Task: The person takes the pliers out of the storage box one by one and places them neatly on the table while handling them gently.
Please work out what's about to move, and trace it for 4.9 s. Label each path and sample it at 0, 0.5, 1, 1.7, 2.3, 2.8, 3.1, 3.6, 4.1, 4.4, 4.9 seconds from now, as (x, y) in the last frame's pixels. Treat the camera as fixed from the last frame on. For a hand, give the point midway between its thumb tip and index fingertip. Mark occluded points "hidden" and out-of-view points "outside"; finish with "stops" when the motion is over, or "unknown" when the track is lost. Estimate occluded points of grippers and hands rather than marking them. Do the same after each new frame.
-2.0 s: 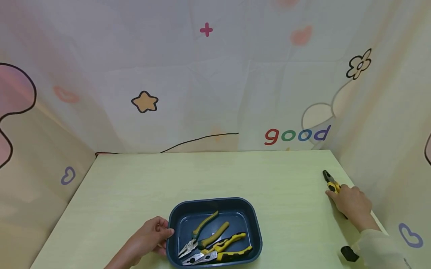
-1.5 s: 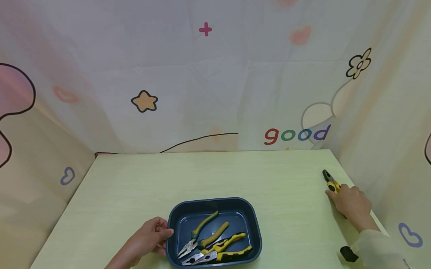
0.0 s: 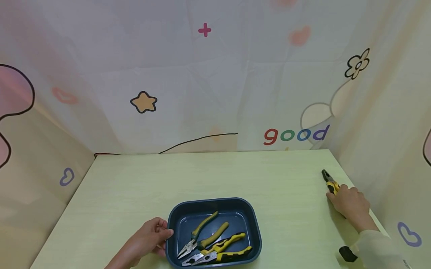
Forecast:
right hand: (330, 190) (328, 191) (325, 193) (318, 186) (309, 187) (298, 189) (289, 192) (274, 200) (262, 208) (256, 212) (243, 219)

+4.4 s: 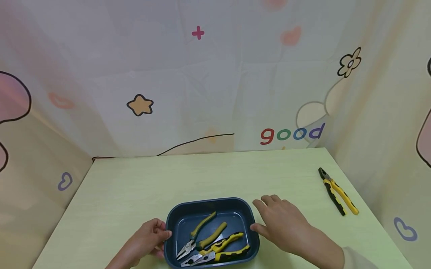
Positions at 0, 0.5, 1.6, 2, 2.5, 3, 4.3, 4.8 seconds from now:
right hand: (252, 211) (241, 219) (211, 221) (207, 219) (204, 221) (205, 226) stops

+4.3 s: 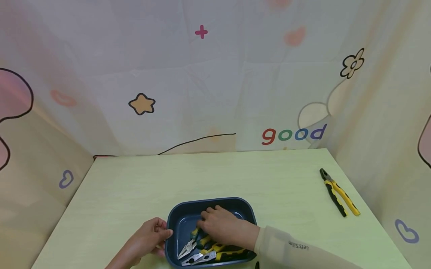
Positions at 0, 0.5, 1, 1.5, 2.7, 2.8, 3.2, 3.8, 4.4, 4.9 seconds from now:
pliers with green and yellow handles: (199, 236) (200, 234) (203, 231) (204, 234) (201, 241) (201, 241) (205, 236) (213, 231) (224, 223) (236, 214)
right hand: (207, 224) (208, 226) (210, 224) (210, 231) (207, 239) (207, 237) (208, 234) (216, 229) (226, 221) (237, 213)

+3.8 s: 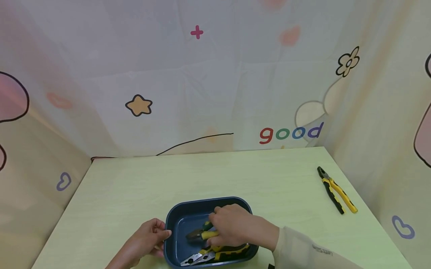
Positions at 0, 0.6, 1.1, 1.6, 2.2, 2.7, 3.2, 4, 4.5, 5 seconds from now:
pliers with green and yellow handles: (211, 231) (222, 222) (234, 213) (249, 203) (265, 197) (276, 192) (289, 188) (303, 183) (313, 178) (320, 174)
right hand: (214, 229) (224, 221) (235, 213) (249, 202) (263, 198) (273, 193) (285, 189) (296, 184) (305, 181) (313, 177)

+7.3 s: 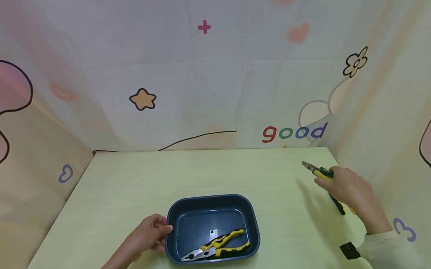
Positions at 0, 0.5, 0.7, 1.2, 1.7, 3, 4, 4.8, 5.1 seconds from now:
pliers with green and yellow handles: (324, 176) (321, 180) (319, 182) (315, 182) (315, 183) (313, 183) (312, 184) stops
right hand: (320, 174) (316, 181) (314, 182) (311, 183) (311, 183) (307, 183) (307, 187) stops

